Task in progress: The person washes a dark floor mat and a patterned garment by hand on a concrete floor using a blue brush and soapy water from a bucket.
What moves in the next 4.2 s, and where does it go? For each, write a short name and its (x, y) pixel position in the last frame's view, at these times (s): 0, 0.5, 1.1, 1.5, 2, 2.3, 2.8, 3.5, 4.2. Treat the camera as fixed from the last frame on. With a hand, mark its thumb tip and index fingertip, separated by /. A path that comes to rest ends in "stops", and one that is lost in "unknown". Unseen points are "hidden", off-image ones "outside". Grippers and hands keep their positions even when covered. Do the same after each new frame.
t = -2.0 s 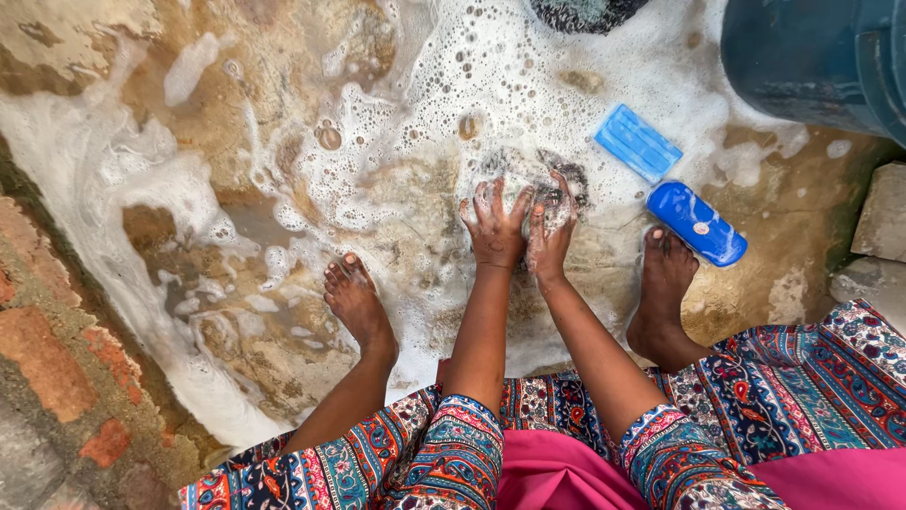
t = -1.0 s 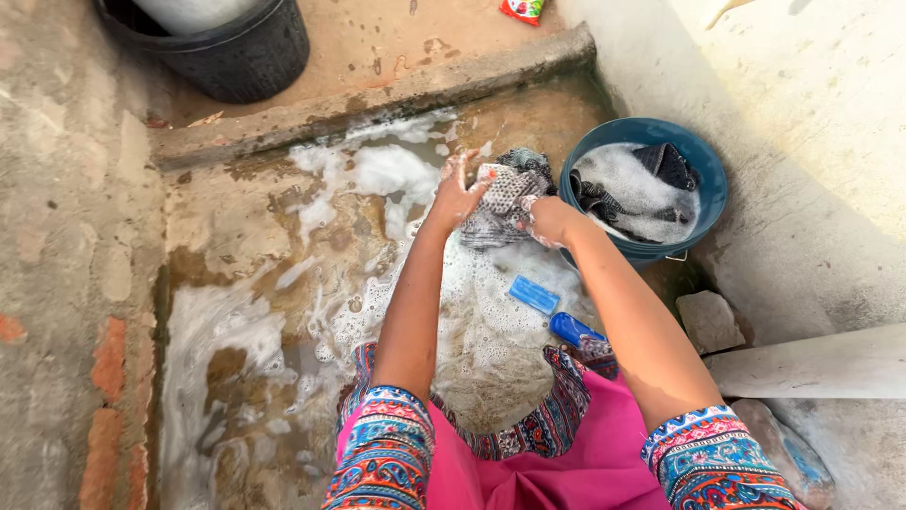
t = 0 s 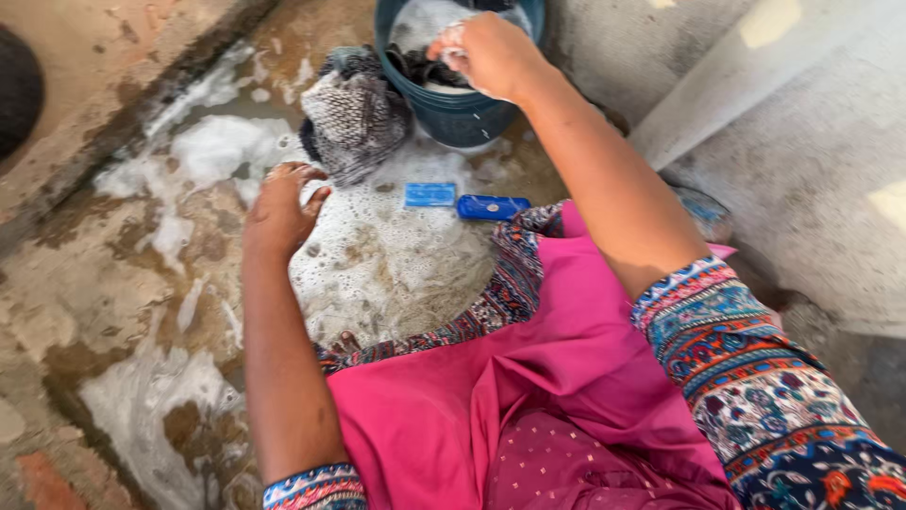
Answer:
dark floor mat with speckled center: outside outside outside (457, 6) outside outside (470, 1) (430, 25) (444, 83)
left hand: (330, 190)/(325, 173) (385, 135)/(387, 130) (425, 80)/(422, 62) (443, 99)/(440, 84) (402, 52)/(400, 32) (434, 82)/(423, 34) (456, 93)/(448, 62) (380, 15)/(382, 13) (420, 61)/(419, 63)
right hand: (453, 60)/(435, 53) (502, 52)/(482, 57) (472, 66)/(453, 64) (453, 74)/(448, 76) (474, 57)/(467, 59) (473, 4)/(460, 2) (477, 61)/(460, 56) outside (468, 77)/(465, 79)

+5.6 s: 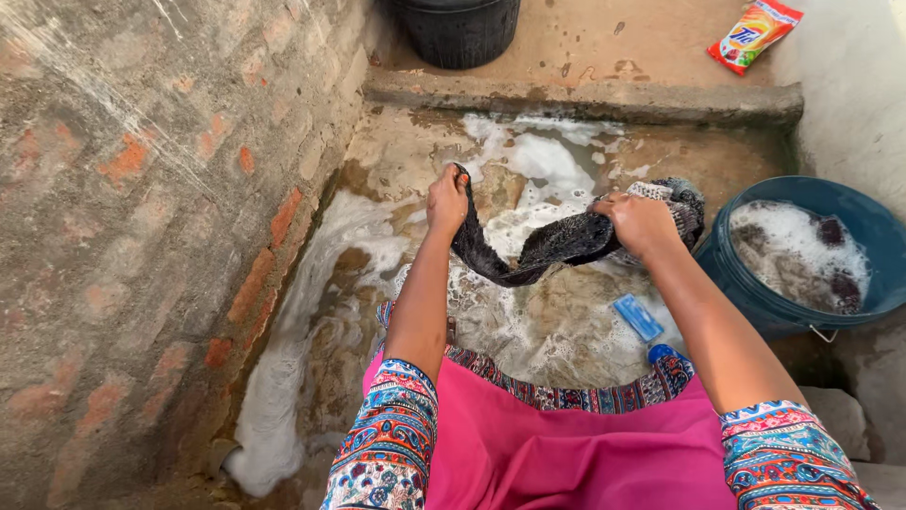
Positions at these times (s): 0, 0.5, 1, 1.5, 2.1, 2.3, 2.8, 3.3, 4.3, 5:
dark floor mat with speckled center: (538, 255) (560, 247) (569, 251) (587, 275) (559, 247) (562, 251) (571, 263) (561, 243) (560, 248) (541, 230)
left hand: (463, 175)/(457, 175) (457, 175)/(450, 178) (479, 169)/(475, 162) (591, 247)/(594, 184) (586, 197)/(577, 181) (590, 189)/(580, 173) (589, 182)/(586, 167) (582, 179)/(574, 158) (510, 177)/(499, 166) (485, 154)/(481, 144)
right hand: (620, 212)/(594, 210) (644, 229)/(613, 219) (616, 218)/(624, 201) (583, 229)/(585, 212) (603, 235)/(615, 203) (587, 204)/(616, 185) (572, 195)/(595, 147) (587, 234)/(609, 201) (615, 193)/(621, 185) (603, 179)/(600, 161)

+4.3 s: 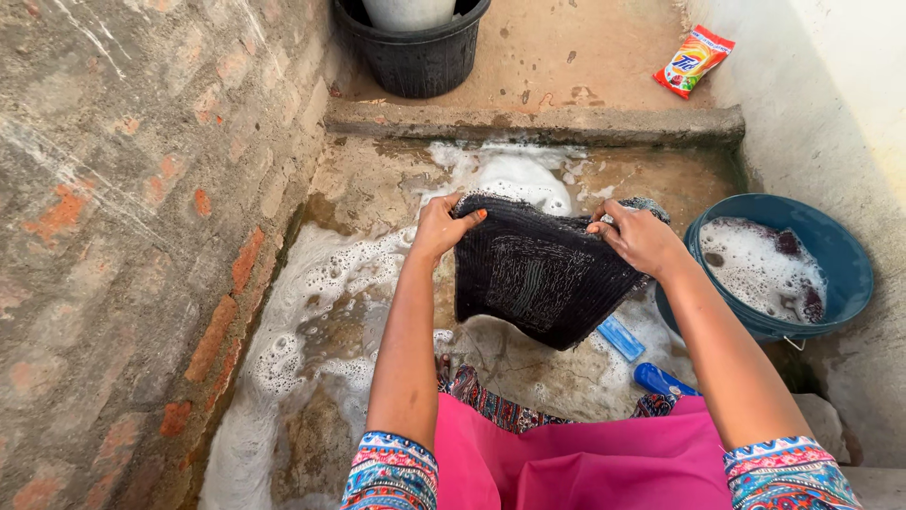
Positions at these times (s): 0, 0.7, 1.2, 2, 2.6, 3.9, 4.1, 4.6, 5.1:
dark floor mat with speckled center: (535, 276) (515, 257) (504, 275) (501, 327) (503, 332) (512, 298) (493, 283) stops
light blue soap bar: (619, 337) (619, 337) (619, 337) (619, 337) (619, 337) (594, 309) (590, 303) (551, 313) (506, 328)
left hand: (486, 212)/(472, 200) (456, 188)/(450, 177) (463, 300)/(466, 287) (471, 427)/(476, 424) (473, 434)/(473, 436) (560, 405)/(562, 400) (533, 394)/(529, 388) (512, 344)/(508, 336) (311, 442)/(294, 436)
right hand: (595, 224)/(599, 215) (578, 208)/(574, 191) (570, 306)/(557, 294) (565, 436)/(557, 424) (557, 464)/(565, 447) (597, 354)/(614, 325) (594, 350)/(611, 319) (565, 325)/(567, 330) (511, 315)/(505, 318)

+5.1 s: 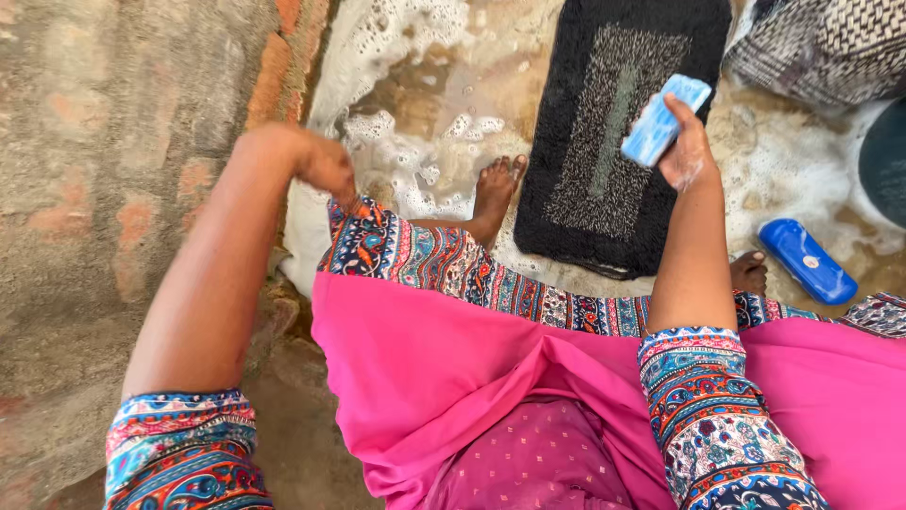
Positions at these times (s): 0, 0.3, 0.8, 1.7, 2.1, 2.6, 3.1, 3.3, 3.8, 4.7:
light blue soap bar: (665, 120) (670, 148) (677, 126) (625, 109) (666, 66) (646, 31) (612, 95) (637, 17) (628, 30) (651, 95)
left hand: (361, 216)/(343, 201) (353, 143)/(344, 126) (586, 193)/(576, 153) (592, 206)/(569, 163) (592, 206)/(572, 166) (590, 209)/(572, 170) (592, 206)/(574, 167) (591, 206)/(572, 166) (591, 212)/(568, 173) (587, 215)/(565, 175)
right hand: (670, 97)/(654, 98) (662, 123)/(653, 136) (660, 141)/(688, 123) (607, 157)/(615, 125) (649, 109)/(672, 80) (630, 65)/(646, 33) (595, 145)/(591, 118) (617, 55)/(633, 24) (618, 54)/(628, 36) (635, 147)/(629, 128)

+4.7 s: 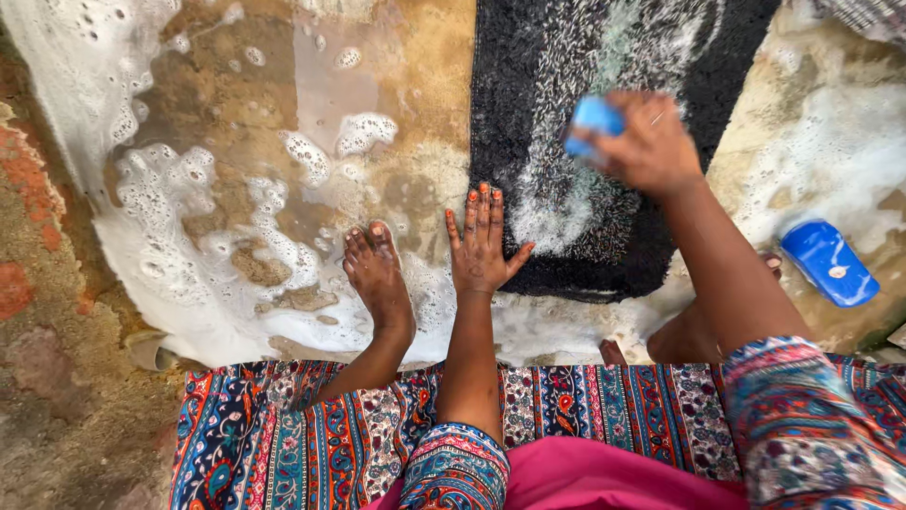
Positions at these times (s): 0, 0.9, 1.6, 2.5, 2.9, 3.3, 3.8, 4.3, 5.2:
light blue soap bar: (595, 125) (520, 135) (612, 141) (586, 188) (570, 210) (612, 196) (550, 149) (511, 176) (577, 206)
left hand: (531, 240)/(495, 192) (531, 243)/(496, 192) (533, 235)/(498, 186) (527, 233)/(489, 184) (505, 229)/(493, 184) (502, 238)/(491, 194) (483, 159)/(496, 107) (504, 85)/(544, 38) (488, 188)/(499, 109)
right hand: (583, 150)/(571, 131) (519, 171)/(503, 142) (581, 144)/(609, 116) (567, 200)/(586, 171) (557, 220)/(567, 193) (591, 200)/(614, 177) (538, 175)/(544, 147) (498, 205)/(499, 173) (563, 225)/(575, 198)

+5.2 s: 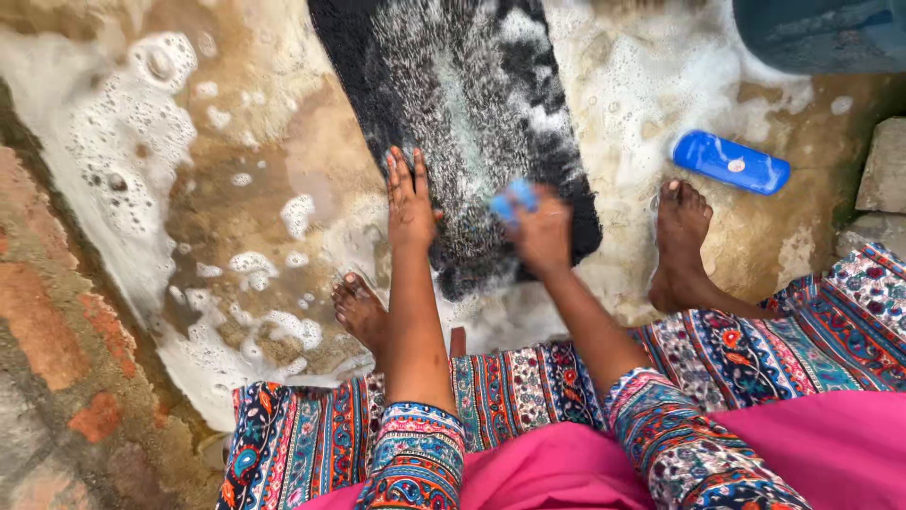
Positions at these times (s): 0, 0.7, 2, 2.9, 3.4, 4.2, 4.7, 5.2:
dark floor mat with speckled center: (460, 120) (460, 120) (460, 120) (460, 120) (460, 120) (460, 120) (460, 120) (463, 144)
light blue soap bar: (512, 201) (476, 21) (370, 123) (522, 81) (485, 190) (568, 191) (572, 201) (609, 177)
left hand: (437, 215)/(415, 151) (431, 224)/(382, 143) (420, 223)/(385, 145) (419, 226)/(393, 161) (422, 232)/(387, 161) (427, 225)/(391, 153) (429, 254)/(383, 232) (443, 230)/(430, 222)
right hand: (508, 221)/(509, 195) (453, 44)/(456, 5) (379, 127)/(350, 111) (493, 101)/(497, 70) (485, 208)/(481, 200) (558, 215)/(563, 179) (562, 218)/(563, 191) (549, 180)/(549, 160)

